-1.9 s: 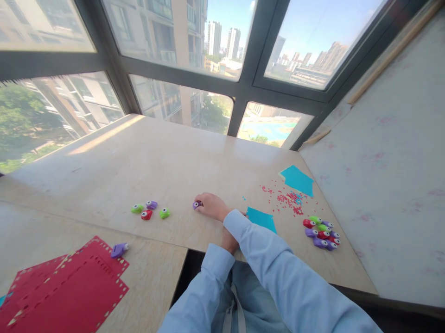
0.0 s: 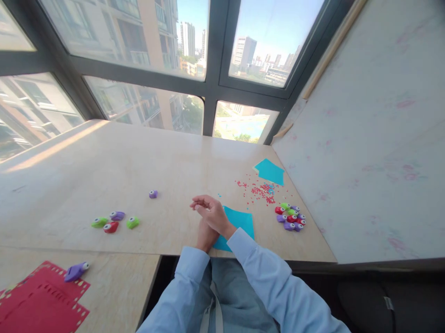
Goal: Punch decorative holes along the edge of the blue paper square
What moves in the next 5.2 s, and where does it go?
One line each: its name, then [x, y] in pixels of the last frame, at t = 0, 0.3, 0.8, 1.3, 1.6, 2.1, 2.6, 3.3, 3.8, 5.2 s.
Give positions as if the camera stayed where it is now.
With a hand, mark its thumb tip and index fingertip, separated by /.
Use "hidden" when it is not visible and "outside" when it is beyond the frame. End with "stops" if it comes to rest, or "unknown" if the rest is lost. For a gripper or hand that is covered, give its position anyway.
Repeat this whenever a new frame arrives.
handful of green, red and purple punches: [115, 222] [115, 222] [115, 222] [115, 222] [115, 222] [115, 222] [115, 222] [116, 222] [120, 216] [159, 223]
left hand: [219, 217]/[218, 211] [222, 215]/[223, 214] [221, 216]/[221, 213] [221, 215]/[219, 212] [220, 216]/[220, 213] [215, 215]/[215, 215] [158, 220]/[152, 213] [140, 216]/[93, 216] [129, 211]/[121, 208] [165, 219]/[160, 218]
right hand: [196, 207]/[193, 201] [225, 214]/[222, 208] [269, 219]/[267, 215] stops

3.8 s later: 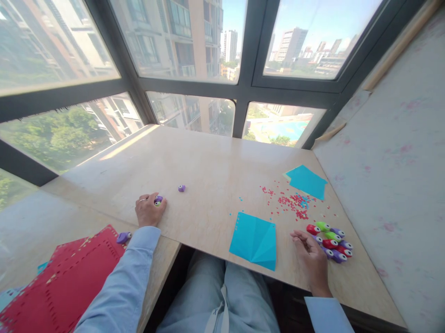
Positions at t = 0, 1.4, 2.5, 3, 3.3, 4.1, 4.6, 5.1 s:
handful of green, red and purple punches: [156, 201] [183, 213] [243, 215] [314, 244] [314, 242] [315, 246] [314, 244] [316, 236]
left hand: [163, 198]/[157, 195] [188, 211]/[184, 209] [249, 215]/[246, 208] [322, 266]/[322, 254] [327, 267]/[322, 255] [312, 258]/[312, 242] [302, 243]/[308, 233] [301, 234]/[309, 230]
right hand: [295, 237]/[294, 233] [295, 238]/[295, 233] [302, 238]/[298, 233] [349, 258]/[344, 250] [339, 252]/[343, 242] [318, 250]/[320, 241] [311, 246]/[312, 237] [318, 240]/[323, 235]

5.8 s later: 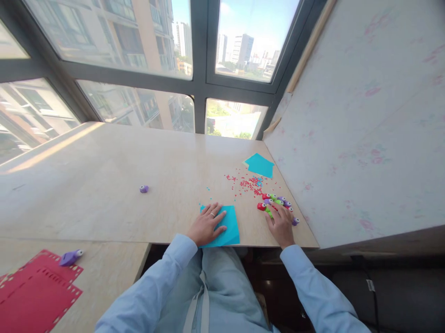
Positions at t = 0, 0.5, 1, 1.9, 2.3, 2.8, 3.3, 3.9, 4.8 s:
red craft punch: [261, 206] [261, 206] [255, 211] [245, 207] [246, 207] [245, 208] [243, 209] [238, 207] [239, 207]
left hand: [226, 228]/[227, 213] [226, 224]/[224, 212] [226, 224]/[225, 212] [206, 213]/[210, 202] [195, 209]/[197, 205] [206, 210]/[209, 206] [233, 217]/[232, 205] [233, 215]/[232, 202] [227, 204]/[231, 202]
right hand: [267, 213]/[266, 206] [265, 212]/[263, 204] [258, 216]/[256, 210] [247, 210]/[245, 202] [247, 210]/[244, 206] [247, 212]/[242, 204] [239, 211]/[241, 208] [239, 207]/[236, 204] [239, 208]/[238, 205]

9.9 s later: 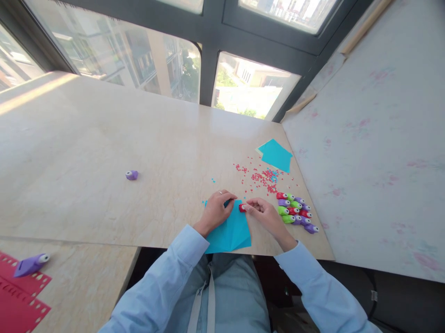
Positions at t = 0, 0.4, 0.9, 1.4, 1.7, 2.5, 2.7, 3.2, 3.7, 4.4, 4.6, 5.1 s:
red craft punch: [243, 208] [242, 208] [242, 208] [243, 207] [244, 206] [255, 202] [256, 202] [259, 219] [256, 214] stops
left hand: [234, 202]/[238, 200] [234, 202]/[238, 202] [234, 202]/[239, 201] [234, 202]/[238, 202] [234, 201]/[238, 201] [232, 201]/[237, 201] [232, 201]/[237, 201] [230, 197]/[231, 196] [230, 197]/[231, 196] [234, 200]/[235, 195] [241, 198]/[242, 190] [242, 194]/[237, 199]
right hand: [245, 206]/[246, 204] [243, 206]/[244, 205] [243, 209]/[245, 205] [241, 208]/[245, 205] [244, 206]/[248, 203] [254, 206]/[254, 198] [254, 206]/[254, 200] [252, 205]/[246, 201] [245, 207]/[240, 203] stops

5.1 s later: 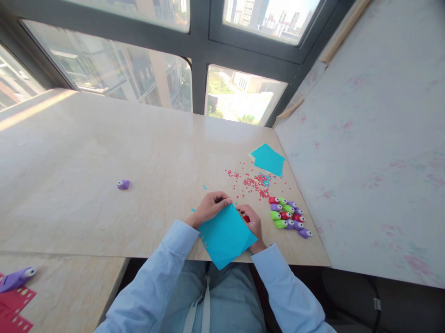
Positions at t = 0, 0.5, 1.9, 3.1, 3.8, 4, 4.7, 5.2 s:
red craft punch: [245, 217] [245, 216] [246, 218] [253, 212] [253, 213] [253, 214] [226, 236] [167, 221]
left hand: [231, 200]/[228, 205] [233, 202]/[231, 207] [233, 204]/[231, 208] [235, 211]/[237, 211] [222, 230]/[223, 213] [223, 227]/[224, 210] [227, 248]/[228, 227] [175, 224]/[165, 217]
right hand: [237, 211]/[234, 211] [237, 211]/[235, 207] [237, 211]/[234, 212] [250, 201]/[251, 201] [255, 201]/[251, 201] [253, 207]/[254, 201] [227, 236]/[223, 223] [232, 235]/[228, 224]

